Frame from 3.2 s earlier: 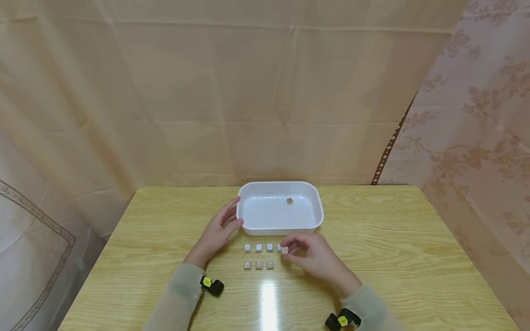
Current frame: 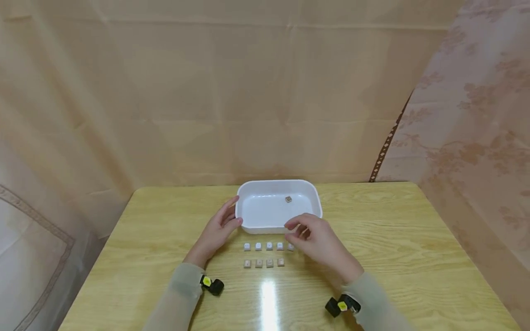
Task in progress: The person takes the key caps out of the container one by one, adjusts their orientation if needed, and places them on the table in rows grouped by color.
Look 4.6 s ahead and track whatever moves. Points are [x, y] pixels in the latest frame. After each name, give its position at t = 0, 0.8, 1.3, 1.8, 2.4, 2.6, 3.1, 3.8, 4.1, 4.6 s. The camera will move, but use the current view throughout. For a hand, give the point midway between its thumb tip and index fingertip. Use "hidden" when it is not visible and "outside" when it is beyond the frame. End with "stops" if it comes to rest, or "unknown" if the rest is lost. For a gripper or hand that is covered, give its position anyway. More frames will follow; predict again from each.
beige key cap: [288, 199] [288, 199] [288, 199] [279, 201] [277, 203] [277, 204] [276, 204] [271, 200] [276, 212] [285, 224]
right hand: [286, 233] [286, 199] [286, 199] [279, 202] [276, 206] [275, 208] [274, 207] [269, 203] [276, 215] [285, 226]

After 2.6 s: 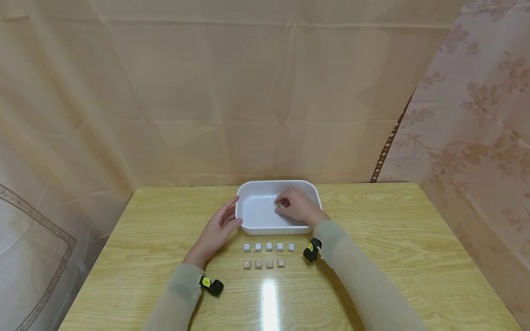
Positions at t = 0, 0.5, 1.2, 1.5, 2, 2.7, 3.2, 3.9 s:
beige key cap: [277, 204] [276, 204] [271, 200] [276, 213] [285, 224] [293, 240] [294, 254] [291, 263]
right hand: [276, 208] [274, 208] [269, 203] [276, 215] [285, 227] [291, 241] [292, 255] [290, 265]

